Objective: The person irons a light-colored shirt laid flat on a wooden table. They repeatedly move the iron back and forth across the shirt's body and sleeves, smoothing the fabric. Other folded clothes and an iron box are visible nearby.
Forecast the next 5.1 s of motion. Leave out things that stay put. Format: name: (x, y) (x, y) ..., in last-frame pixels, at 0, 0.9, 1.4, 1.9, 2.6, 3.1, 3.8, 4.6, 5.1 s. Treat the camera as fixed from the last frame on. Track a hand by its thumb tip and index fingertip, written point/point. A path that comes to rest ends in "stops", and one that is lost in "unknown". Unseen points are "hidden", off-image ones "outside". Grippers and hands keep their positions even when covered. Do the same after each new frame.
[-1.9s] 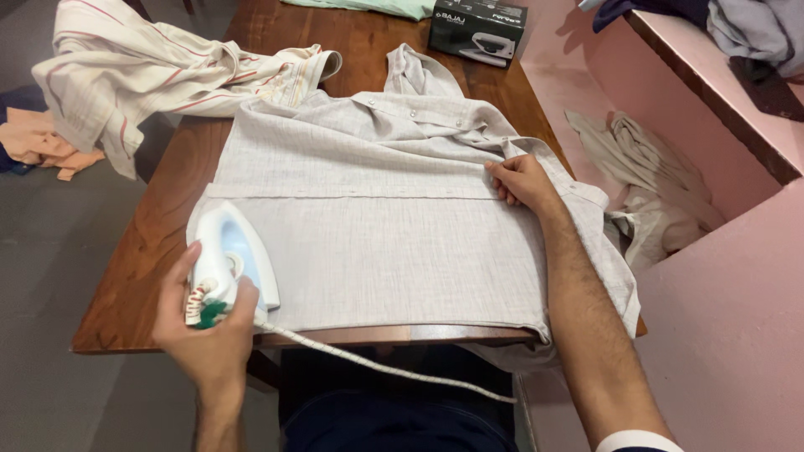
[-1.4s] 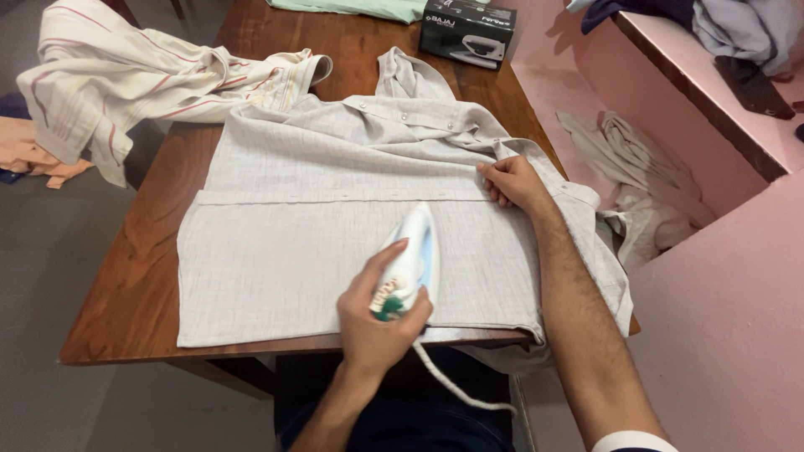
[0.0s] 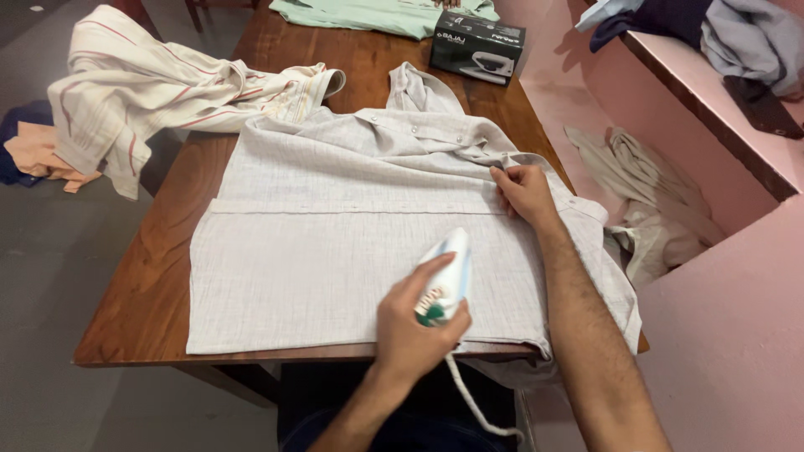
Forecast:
white and blue clothes iron: (442, 279) (235, 273) (367, 290) (219, 283) (395, 292) (285, 280) (382, 276) (417, 278) (365, 275)
left hand: (461, 308)/(451, 255) (240, 283)/(203, 253) (373, 316)/(353, 275) (227, 299)/(182, 271) (416, 323)/(395, 276) (292, 295)/(262, 263) (399, 296)/(379, 259) (437, 303)/(417, 261) (379, 294)/(357, 257)

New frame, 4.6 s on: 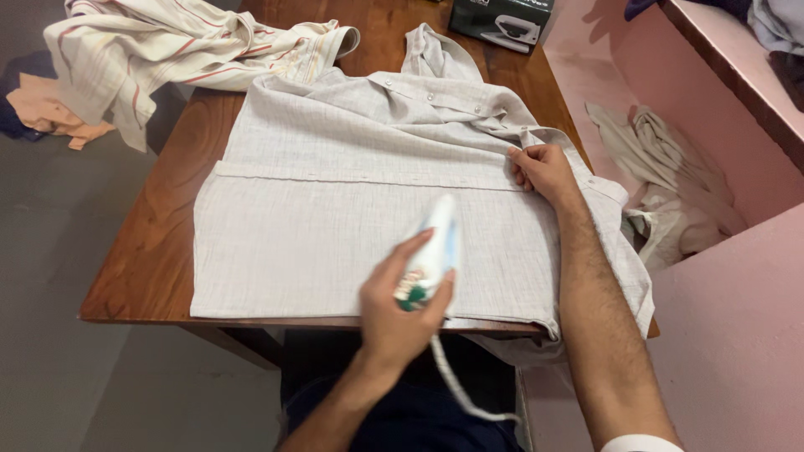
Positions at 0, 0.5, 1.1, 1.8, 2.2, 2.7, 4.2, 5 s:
white and blue clothes iron: (430, 252) (375, 246) (294, 242) (338, 239) (324, 233) (315, 243) (400, 251) (478, 250)
left hand: (449, 279)/(430, 235) (388, 267)/(368, 228) (300, 257)/(270, 223) (346, 254)/(322, 217) (332, 247)/(305, 212) (314, 257)/(292, 223) (365, 153)/(352, 162) (363, 160)/(349, 170)
right hand: (508, 151)/(514, 172) (510, 150)/(515, 171) (509, 151)/(515, 173) (509, 150)/(515, 171) (509, 150)/(515, 173) (509, 151)/(515, 173) (363, 295)/(442, 221) (456, 271)/(512, 215)

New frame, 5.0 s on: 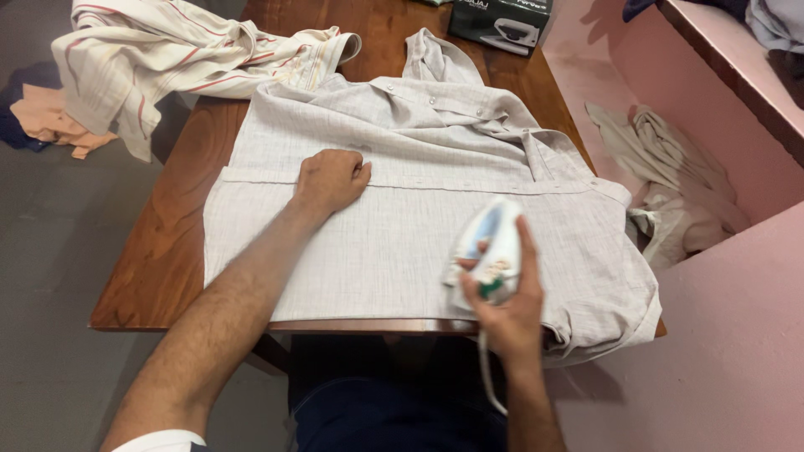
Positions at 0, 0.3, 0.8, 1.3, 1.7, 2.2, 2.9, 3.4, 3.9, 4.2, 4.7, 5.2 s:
white and blue clothes iron: (486, 254) (556, 251) (422, 260) (522, 247) (457, 257) (481, 250) (439, 266) (516, 249) (448, 271) (522, 250) (472, 264) (440, 260)
left hand: (369, 166)/(354, 176) (367, 166)/(354, 176) (366, 167)/(352, 178) (378, 175)/(356, 171) (388, 183)/(373, 150) stops
right hand: (464, 276)/(518, 218) (536, 271)/(596, 219) (416, 300)/(447, 224) (515, 273)/(564, 221) (461, 288)/(491, 230) (481, 279)/(510, 229) (465, 295)/(475, 242) (525, 271)/(553, 229) (465, 296)/(483, 251) (533, 273)/(561, 235) (485, 288)/(509, 247) (455, 281)/(473, 235)

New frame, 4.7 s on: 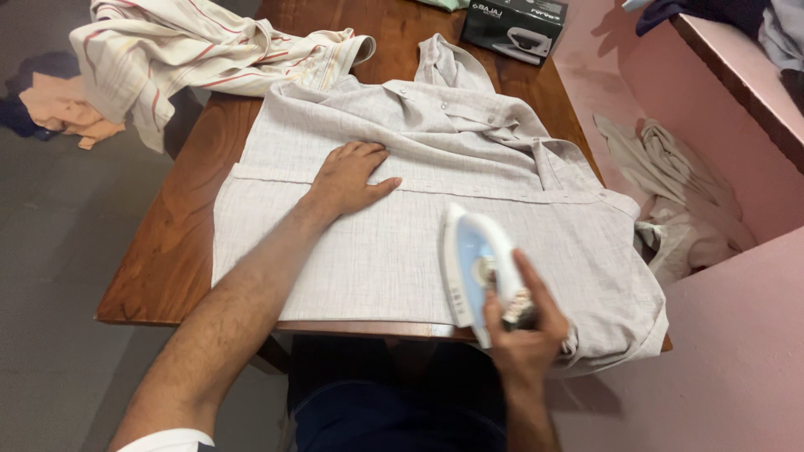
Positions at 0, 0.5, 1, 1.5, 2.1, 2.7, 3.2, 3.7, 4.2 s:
white and blue clothes iron: (481, 267) (450, 262) (539, 253) (442, 262) (549, 255) (413, 271) (513, 258) (412, 274) (550, 259)
right hand: (493, 292)/(520, 252) (464, 284)/(484, 239) (548, 268)/(580, 235) (457, 288)/(476, 243) (564, 268)/(594, 236) (432, 293)/(445, 249) (523, 277)/(553, 238) (431, 299)/(445, 252) (560, 276)/(593, 240)

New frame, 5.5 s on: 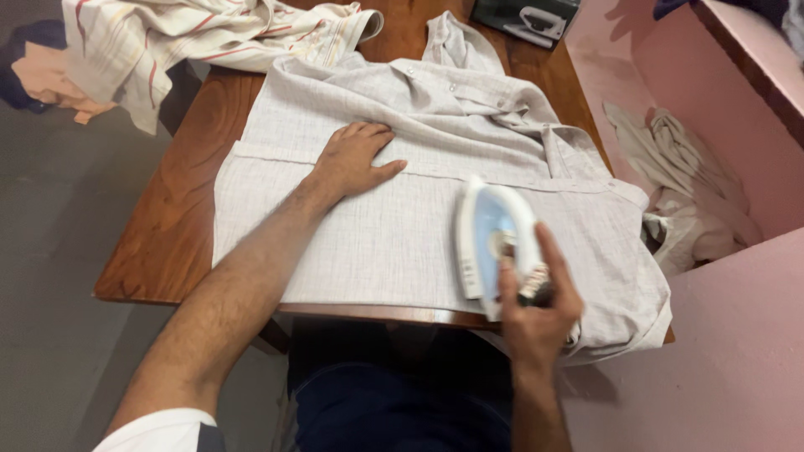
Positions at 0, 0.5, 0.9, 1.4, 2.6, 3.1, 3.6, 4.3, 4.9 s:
white and blue clothes iron: (498, 244) (450, 251) (532, 249) (493, 212) (502, 227) (502, 227) (501, 253) (507, 253) (496, 228)
left hand: (400, 168)/(389, 135) (399, 166)/(389, 133) (399, 166)/(390, 134) (400, 165)/(393, 134) (424, 175)/(421, 141) (425, 174)/(423, 142) (430, 174)/(427, 141) (428, 185)/(438, 162) (430, 183)/(443, 163)
right hand: (510, 267)/(539, 230) (462, 271)/(484, 231) (542, 266)/(575, 231) (533, 255)/(522, 169) (548, 212)/(545, 166) (549, 185)/(540, 179) (465, 236)/(503, 228) (480, 228)/(508, 228) (465, 193)/(499, 198)

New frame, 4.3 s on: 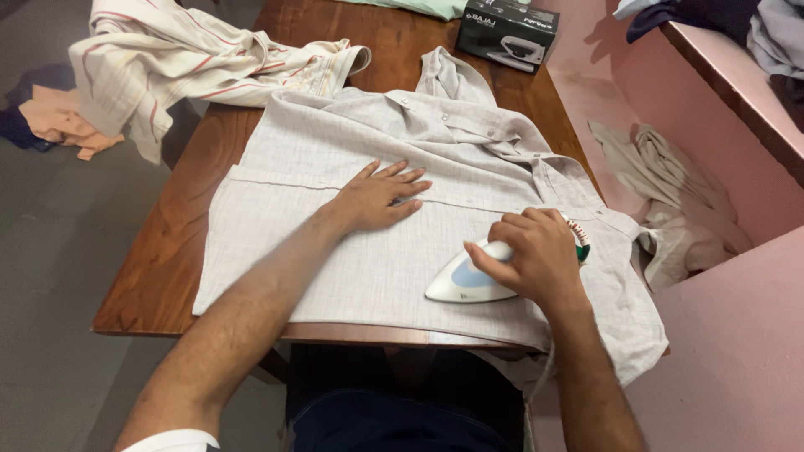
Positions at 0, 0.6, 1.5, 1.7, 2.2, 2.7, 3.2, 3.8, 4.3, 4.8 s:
white and blue clothes iron: (498, 270) (486, 246) (482, 240) (484, 250) (488, 268) (487, 243) (481, 248) (500, 242) (501, 272) (502, 259)
right hand: (468, 247)/(496, 246) (452, 214)/(486, 217) (457, 197)/(478, 208) (462, 217)/(476, 225) (462, 233)/(480, 242) (712, 224)/(630, 149) (445, 236)/(468, 219) (470, 200)/(490, 207) (475, 249)/(489, 247) (479, 227)/(493, 229)

